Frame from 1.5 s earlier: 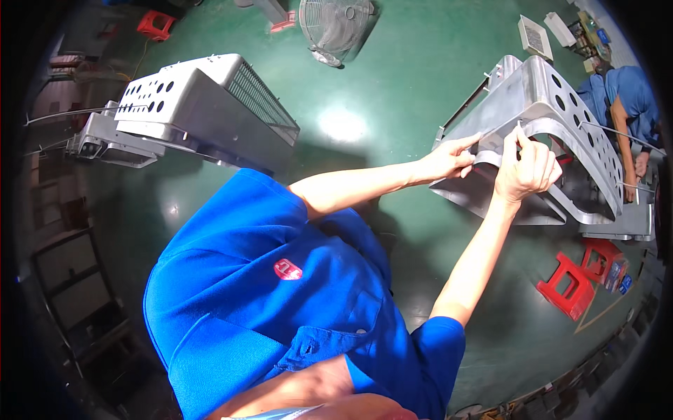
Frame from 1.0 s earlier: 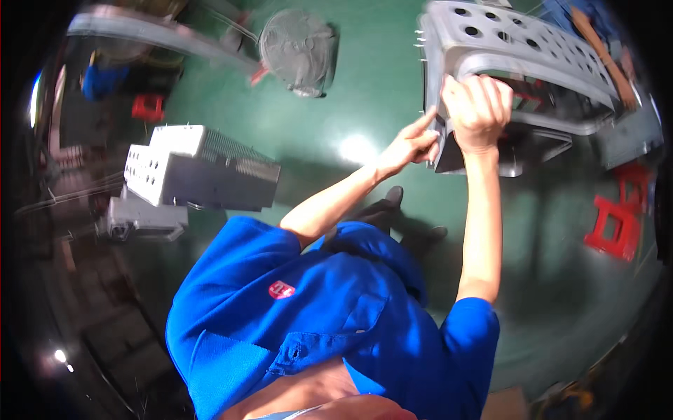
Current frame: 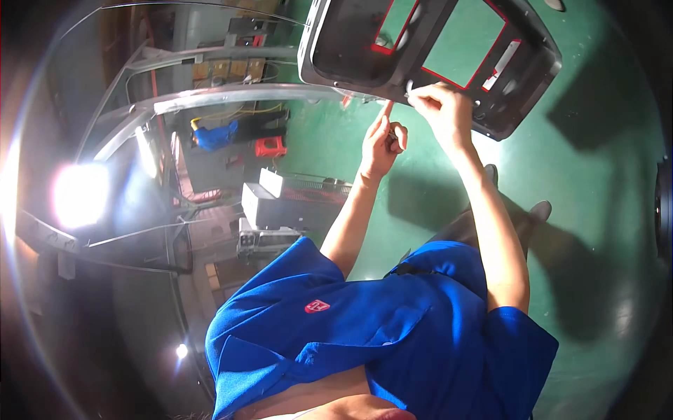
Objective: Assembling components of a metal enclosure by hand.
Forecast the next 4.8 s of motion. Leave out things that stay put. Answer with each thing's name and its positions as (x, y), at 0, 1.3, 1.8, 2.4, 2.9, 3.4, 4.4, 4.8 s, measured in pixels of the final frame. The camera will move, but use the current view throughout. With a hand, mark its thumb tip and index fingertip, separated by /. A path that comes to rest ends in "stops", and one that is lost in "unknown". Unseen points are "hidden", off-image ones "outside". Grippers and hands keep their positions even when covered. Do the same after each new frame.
gray metal enclosure with round holes and red-edged cutouts: (431, 50) (390, 48) (395, 39) (399, 31) (396, 20) (410, 19) (398, 58) (396, 58)
left hand: (383, 117)/(395, 99) (393, 126)/(394, 107) (398, 127)/(389, 109) (407, 140)/(389, 121) (439, 91)/(429, 79) (393, 55)/(400, 54) (433, 140)/(442, 139) (427, 133)/(430, 141)
right hand: (414, 98)/(415, 95) (402, 67)/(401, 60) (396, 65)/(393, 56) (398, 110)/(410, 105) (453, 73)/(454, 76) outside outside (498, 25)/(501, 31)

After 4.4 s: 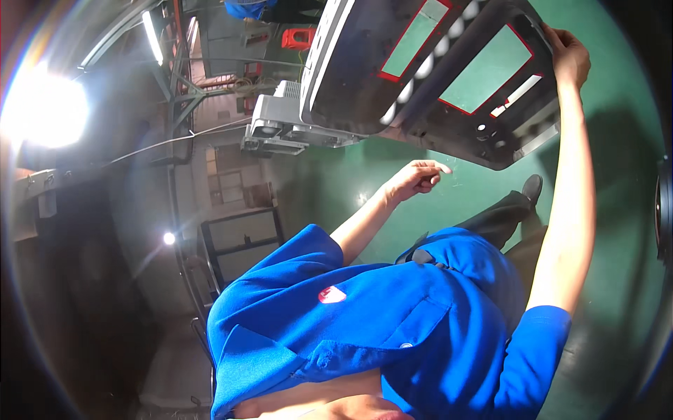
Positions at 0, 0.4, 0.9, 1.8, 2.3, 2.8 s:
gray metal enclosure with round holes and red-edged cutouts: (442, 71) (440, 71) (435, 65) (499, 52) stops
left hand: (438, 165)/(447, 166) (440, 144)/(438, 155) (449, 151)/(455, 148) (627, 215)/(627, 223) unknown
right hand: (546, 25)/(553, 33) (570, 88)/(570, 89) (520, 153)/(519, 153) (624, 239)/(624, 241) unknown

